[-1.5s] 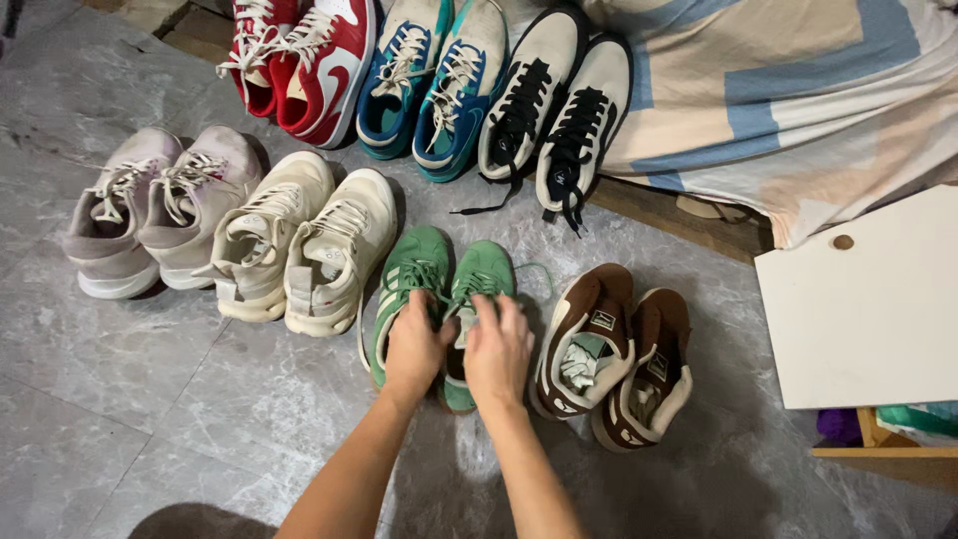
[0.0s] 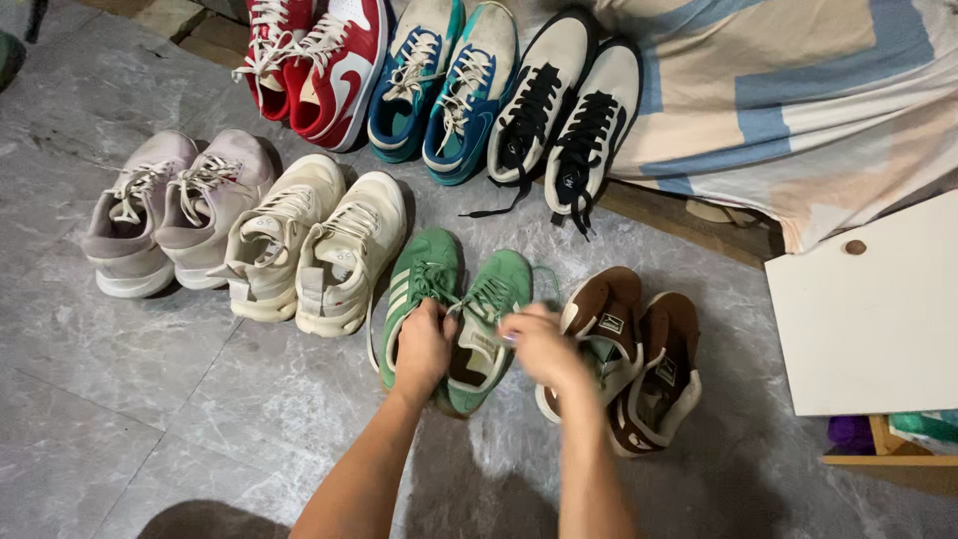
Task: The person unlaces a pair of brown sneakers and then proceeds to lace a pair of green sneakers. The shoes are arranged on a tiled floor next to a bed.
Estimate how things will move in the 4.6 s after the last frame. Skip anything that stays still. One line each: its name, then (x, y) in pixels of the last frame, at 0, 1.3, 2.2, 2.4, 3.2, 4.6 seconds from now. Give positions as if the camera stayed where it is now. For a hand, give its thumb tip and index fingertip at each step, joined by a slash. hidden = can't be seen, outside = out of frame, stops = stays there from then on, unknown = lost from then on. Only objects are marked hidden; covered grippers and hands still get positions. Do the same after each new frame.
left hand: (450, 317)/(442, 315) (454, 319)/(445, 320) (479, 291)/(483, 288) (459, 290)/(469, 289) (495, 314)/(497, 310) (479, 331)/(475, 325)
right hand: (517, 339)/(495, 338) (548, 307)/(535, 280) (507, 335)/(502, 346) (508, 335)/(503, 344) (510, 324)/(509, 323) (510, 323)/(509, 325)

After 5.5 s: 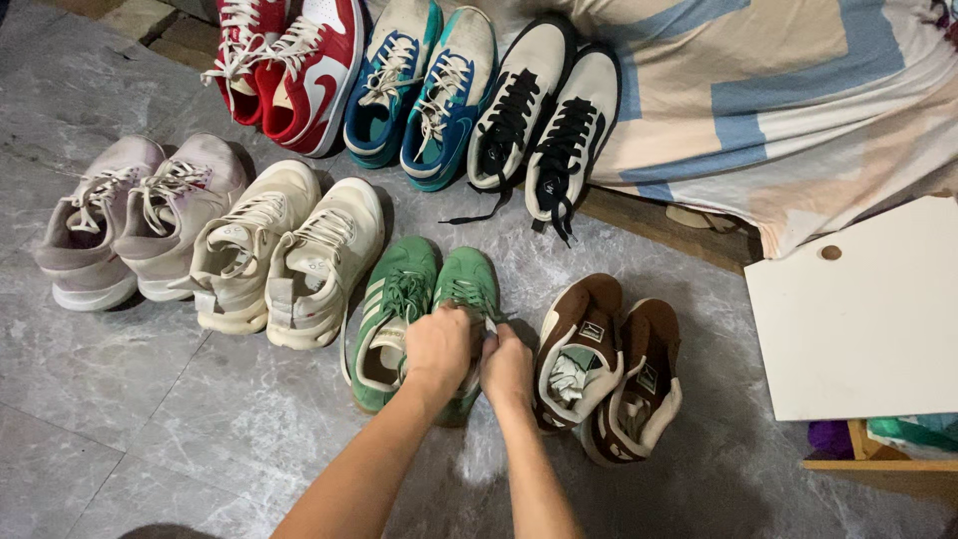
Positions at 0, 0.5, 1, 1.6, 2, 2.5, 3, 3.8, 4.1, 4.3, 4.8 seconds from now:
left hand: (455, 328)/(455, 333) (457, 372)/(463, 369) (437, 335)/(438, 321) (442, 331)/(443, 320) (421, 317)/(406, 293) (430, 335)/(456, 306) (444, 326)/(441, 312) (444, 326)/(449, 308) (418, 296)/(416, 293) (375, 281)/(377, 277) (444, 320)/(442, 306)
right hand: (493, 334)/(494, 330) (492, 331)/(493, 334) (488, 327)/(481, 297) (476, 351)/(467, 336) (496, 336)/(489, 326) (483, 347)/(467, 313) (485, 330)/(481, 317) (479, 332)/(473, 311) (515, 330)/(508, 316) (543, 322)/(546, 310) (488, 333)/(484, 325)

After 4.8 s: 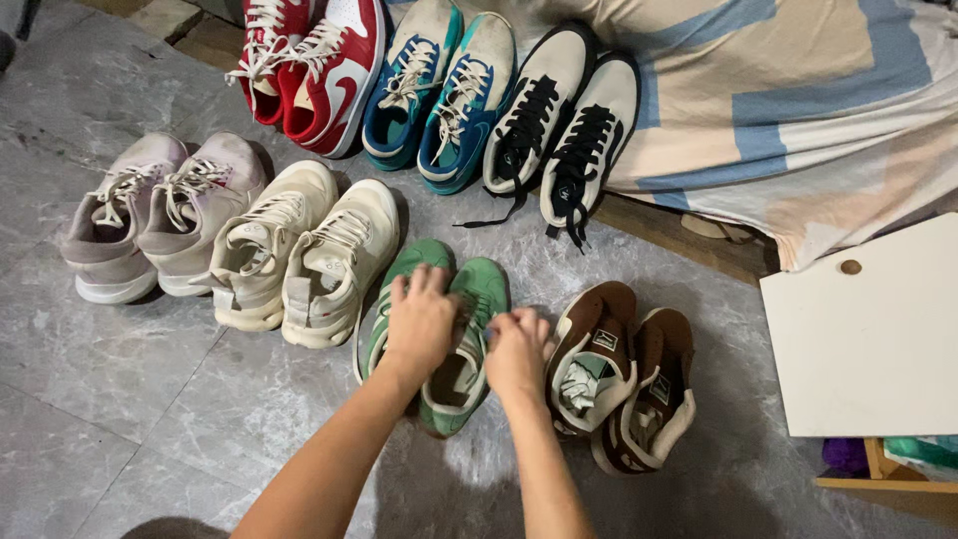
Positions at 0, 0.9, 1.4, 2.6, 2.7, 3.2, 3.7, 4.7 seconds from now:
left hand: (454, 326)/(452, 312) (451, 329)/(438, 316) (461, 339)/(448, 310) (455, 319)/(459, 312) (459, 332)/(474, 314) (446, 330)/(459, 325) (452, 337)/(450, 319) (447, 352)/(456, 328)
right hand: (497, 340)/(493, 332) (480, 342)/(496, 328) (491, 346)/(485, 308) (502, 335)/(498, 325) (496, 335)/(492, 326) (510, 328)/(499, 331) (492, 342)/(493, 333) (488, 337)/(485, 327)

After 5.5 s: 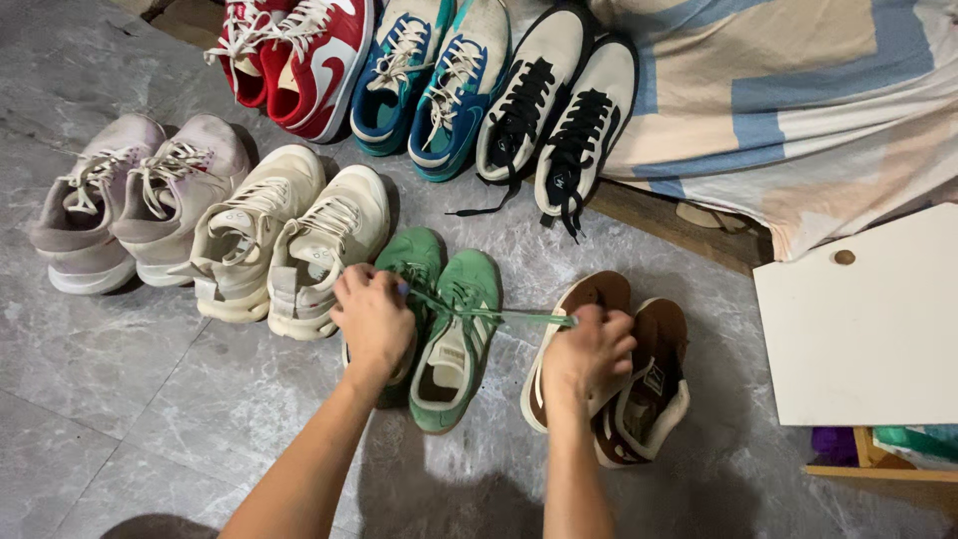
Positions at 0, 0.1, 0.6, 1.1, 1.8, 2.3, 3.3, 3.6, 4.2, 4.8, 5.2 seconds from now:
left hand: (397, 296)/(398, 284) (396, 299)/(396, 286) (469, 331)/(457, 322) (460, 323)/(462, 319) (454, 329)/(460, 320) (425, 325)/(426, 317) (378, 293)/(372, 294) (337, 259)/(331, 260) (447, 308)/(445, 288) (449, 326)/(451, 315) (443, 312)/(447, 309)
right hand: (577, 337)/(575, 318) (582, 338)/(586, 321) (474, 331)/(477, 310) (495, 336)/(497, 315) (491, 323)/(492, 320) (576, 315)/(571, 314) (477, 331)/(486, 340) (480, 333)/(489, 342) (473, 329)/(490, 293) (478, 319)/(472, 307) (478, 307)/(472, 310)

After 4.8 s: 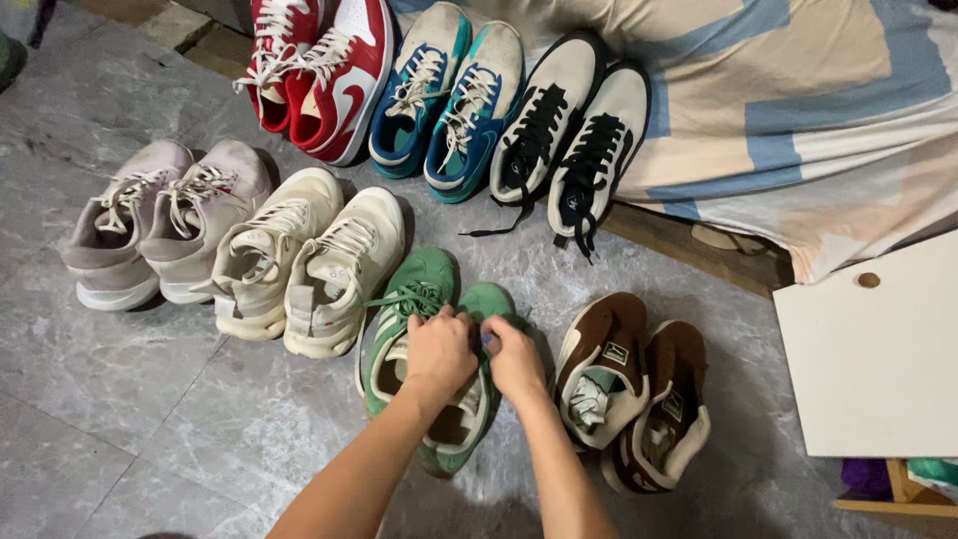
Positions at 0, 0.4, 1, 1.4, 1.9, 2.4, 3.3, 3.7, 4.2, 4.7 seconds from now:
green suede sneaker with green laces: (469, 377) (464, 372) (462, 372) (470, 351) stops
left hand: (462, 345)/(464, 334) (456, 331)/(460, 328) (455, 328)/(462, 325) (436, 306)/(446, 297) (461, 318)/(468, 314) (424, 301)/(433, 295) (387, 291)/(395, 279) (455, 315)/(462, 310) (387, 299)/(387, 274) (442, 311)/(449, 304)
right hand: (491, 338)/(484, 326) (491, 326)/(485, 329) (491, 330)/(486, 317) (501, 314)/(499, 309) (492, 330)/(490, 320) (509, 324)/(502, 309) (535, 328)/(530, 317) (494, 325)/(489, 317) (564, 327)/(562, 323) (514, 334)/(512, 320)

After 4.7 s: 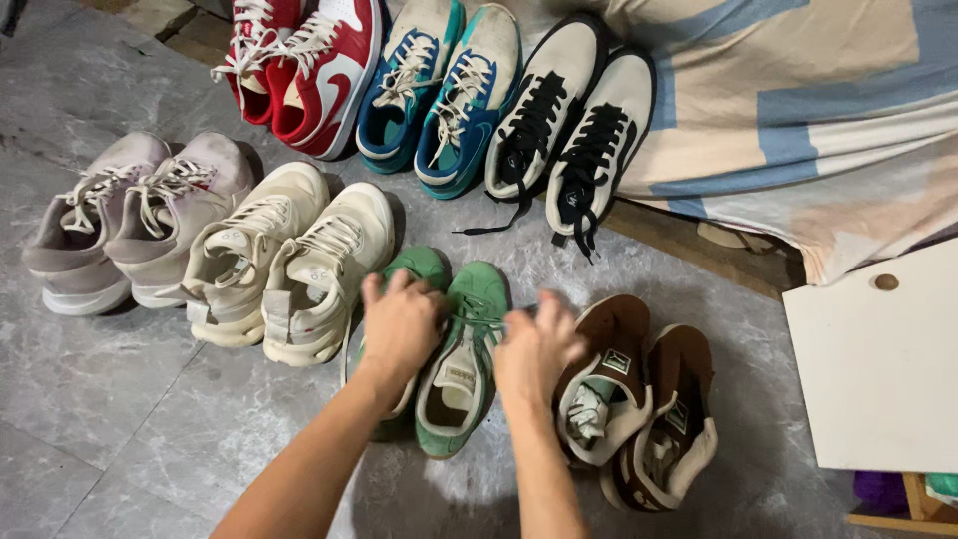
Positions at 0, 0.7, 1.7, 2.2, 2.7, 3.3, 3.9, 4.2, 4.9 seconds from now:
left hand: (432, 318)/(439, 311) (443, 323)/(450, 312) (457, 325)/(453, 314) (453, 324)/(446, 316) (451, 324)/(443, 320) (443, 315)/(434, 296) (469, 320)/(471, 313) (465, 320)/(467, 309) (470, 324)/(474, 315)
right hand: (508, 342)/(506, 326) (490, 330)/(488, 326) (493, 332)/(490, 327) (540, 333)/(538, 319) (474, 351)/(489, 342) (482, 343)/(497, 334) (490, 349)/(492, 343) (496, 346)/(497, 343) (497, 342)/(499, 341)

